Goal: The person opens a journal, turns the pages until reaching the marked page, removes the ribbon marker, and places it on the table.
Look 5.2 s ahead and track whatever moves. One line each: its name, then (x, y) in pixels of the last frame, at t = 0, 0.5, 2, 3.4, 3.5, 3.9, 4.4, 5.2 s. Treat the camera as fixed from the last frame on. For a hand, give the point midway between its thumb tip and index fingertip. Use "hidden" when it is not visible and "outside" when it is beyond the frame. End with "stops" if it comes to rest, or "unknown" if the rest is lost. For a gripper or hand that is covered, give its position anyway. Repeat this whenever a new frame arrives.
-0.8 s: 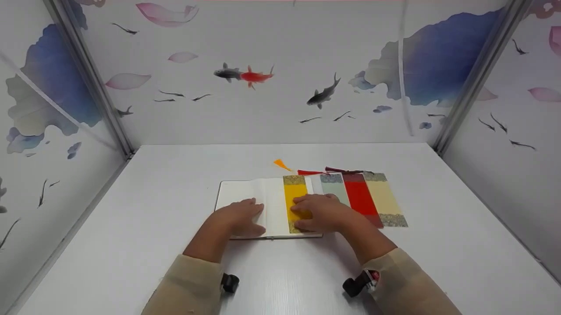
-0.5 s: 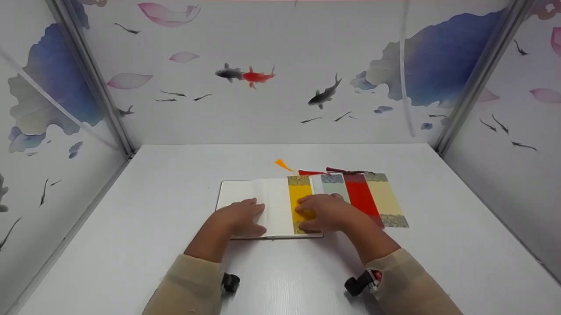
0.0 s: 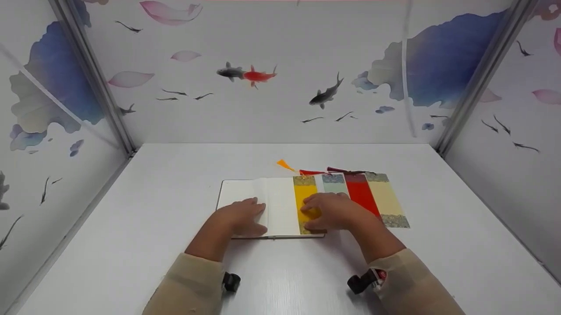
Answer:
yellow bookmark with tassel: (308, 205) (309, 204) (319, 193) hidden hidden (410, 201) stops
right hand: (308, 221) (309, 203) (334, 187) unknown

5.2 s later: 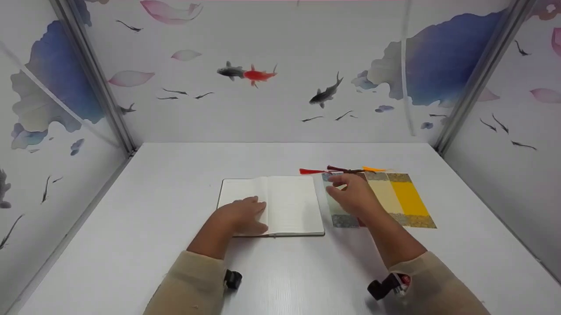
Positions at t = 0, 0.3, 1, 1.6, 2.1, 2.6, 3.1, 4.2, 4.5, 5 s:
brown journal: (269, 206) (269, 206) (269, 206) (268, 205) (270, 203) (274, 201) (285, 200) (292, 198) (294, 199) (294, 203)
left hand: (270, 215) (270, 215) (270, 214) (242, 194) (239, 180) (252, 166) (269, 169) (288, 179) (288, 190) (292, 206)
right hand: (331, 185) (317, 192) (307, 216) unknown

